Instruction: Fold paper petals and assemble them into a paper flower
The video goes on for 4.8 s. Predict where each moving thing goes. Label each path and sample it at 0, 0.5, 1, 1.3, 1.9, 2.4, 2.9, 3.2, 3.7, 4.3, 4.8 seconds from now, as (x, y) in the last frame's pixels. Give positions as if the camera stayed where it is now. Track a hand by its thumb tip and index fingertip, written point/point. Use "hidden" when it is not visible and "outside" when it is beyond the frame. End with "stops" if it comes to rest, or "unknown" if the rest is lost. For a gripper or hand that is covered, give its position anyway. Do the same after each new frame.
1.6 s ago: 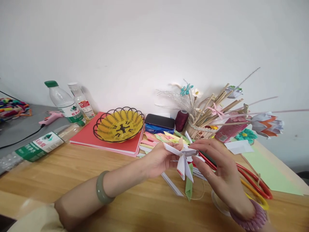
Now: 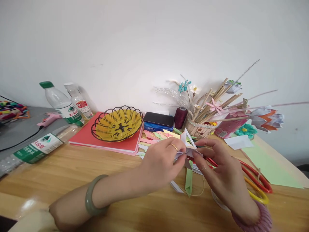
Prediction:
white and red folded paper flower: (187, 150) (186, 151) (184, 152) (183, 151) (186, 146) (186, 149) (186, 151) (187, 153) (176, 140) (177, 160) (180, 153)
left hand: (186, 155)/(187, 153) (184, 150)/(185, 154) (180, 149)/(181, 155) (180, 149)/(181, 155) (180, 152)/(179, 160) (184, 167)/(184, 167) (187, 173)/(187, 167) (188, 176)/(188, 175) (173, 141)/(174, 144) (184, 168)/(186, 157) (186, 150)/(191, 150)
right hand: (194, 152)/(196, 145) (197, 156)/(195, 157) (199, 157)/(184, 152) (197, 157)/(184, 154) (192, 151)/(192, 147) (190, 153)/(190, 148) (195, 161)/(193, 156) (195, 169)/(191, 160) (195, 150)/(194, 141) (188, 157)/(184, 157) (194, 153)/(191, 142)

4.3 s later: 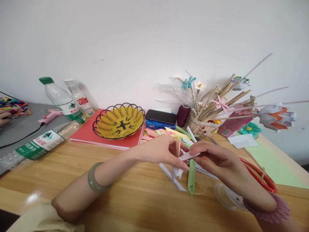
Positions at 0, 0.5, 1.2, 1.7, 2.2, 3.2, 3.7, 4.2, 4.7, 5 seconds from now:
white and red folded paper flower: (182, 159) (185, 152) (187, 152) (183, 153) (189, 157) (190, 154) stops
left hand: (189, 167)/(190, 155) (191, 149)/(196, 149) (191, 149)/(190, 147) (190, 139)/(188, 147) (191, 155)/(195, 152) (188, 149)/(189, 147) (191, 149)/(194, 151) (192, 150)/(193, 151) (192, 149)/(193, 151) (185, 148)/(189, 148)
right hand: (193, 156)/(189, 156) (199, 152)/(196, 141) (198, 152)/(198, 148) (198, 155)/(196, 155) (199, 153)/(201, 150) (197, 151)/(192, 149) (200, 149)/(196, 148) (199, 150)/(195, 146) (199, 150)/(195, 148) (197, 151)/(193, 149)

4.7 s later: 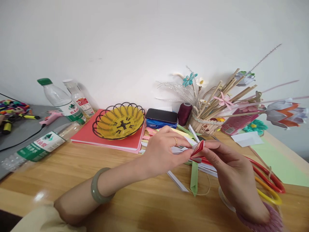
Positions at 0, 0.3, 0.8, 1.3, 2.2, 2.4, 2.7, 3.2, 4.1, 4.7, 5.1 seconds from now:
white and red folded paper flower: (194, 153) (193, 152) (195, 154) (194, 154) (187, 162) (190, 152) (191, 157) (190, 166) (189, 162) (191, 158) (190, 159)
left hand: (194, 149)/(195, 151) (187, 148)/(191, 147) (185, 148)/(191, 150) (191, 157)/(196, 160) (193, 157)/(200, 147) (198, 150)/(195, 144) (196, 151)/(191, 147) (193, 163)/(191, 154) (195, 163)/(186, 158) (195, 152)/(185, 146) (193, 155)/(192, 152)
right hand: (201, 150)/(198, 148) (199, 151)/(195, 149) (196, 155)/(192, 155) (201, 162)/(196, 156) (205, 163)/(191, 169) (214, 150)/(207, 140) (203, 149)/(201, 144) (192, 151)/(192, 151) (198, 149)/(195, 154) (196, 153)/(195, 151) (191, 155)/(195, 152)

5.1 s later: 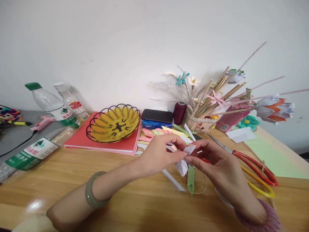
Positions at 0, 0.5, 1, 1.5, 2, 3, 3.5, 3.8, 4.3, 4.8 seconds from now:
white and red folded paper flower: (184, 159) (189, 168) (189, 170) (191, 172) (189, 167) (189, 159) (191, 157) (187, 145) (188, 149) (187, 146)
left hand: (187, 154)/(186, 151) (195, 162)/(187, 160) (198, 162)/(187, 162) (190, 171)/(189, 164) (193, 166)/(184, 160) (183, 157)/(186, 156) (191, 158)/(192, 149) (191, 153)/(189, 144) (194, 147)/(186, 146) (188, 141)/(181, 141)
right hand: (185, 155)/(189, 151) (190, 160)/(195, 159) (189, 168)/(190, 166) (192, 168)/(193, 168) (189, 168)/(191, 165) (191, 158)/(188, 159) (200, 157)/(197, 158) (194, 153)/(196, 155) (192, 153)/(197, 162) (199, 150)/(198, 149)

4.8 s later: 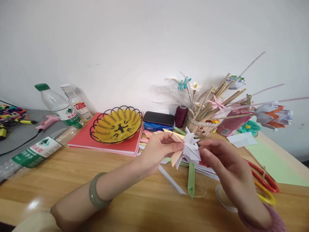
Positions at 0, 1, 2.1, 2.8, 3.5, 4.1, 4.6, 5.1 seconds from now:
white and red folded paper flower: (187, 149) (189, 152) (187, 149) (189, 153) (181, 150) (185, 157) (185, 153) (185, 151)
left hand: (189, 144)/(182, 144) (190, 152)/(181, 148) (189, 148)/(187, 144) (187, 146)/(185, 145) (174, 133)/(180, 141) (192, 163)/(188, 151) (190, 151)/(184, 144) (189, 149)/(183, 143)
right hand: (200, 153)/(198, 152) (213, 163)/(211, 151) (196, 161)/(199, 141) (195, 159)/(192, 153) (200, 149)/(197, 145) (197, 155)/(193, 149) (197, 154)/(192, 147) (194, 154)/(187, 142)

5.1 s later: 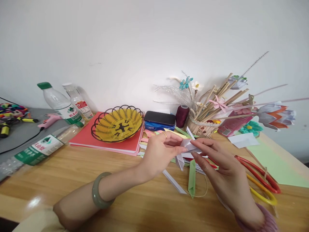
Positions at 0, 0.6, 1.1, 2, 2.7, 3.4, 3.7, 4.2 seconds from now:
white and red folded paper flower: (186, 151) (189, 151) (190, 151) (190, 152) (185, 157) (189, 175) (193, 174) (191, 162)
left hand: (190, 149)/(184, 142) (192, 150)/(186, 143) (191, 150)/(185, 143) (189, 151)/(181, 148) (191, 158)/(187, 150) (191, 174)/(190, 163) (194, 172)/(195, 162) (195, 158)/(199, 153)
right hand: (195, 154)/(189, 142) (198, 153)/(190, 141) (197, 155)/(191, 141) (196, 155)/(195, 149) (194, 155)/(191, 154) (198, 165)/(200, 173) (201, 163)/(203, 172) (199, 159)/(199, 157)

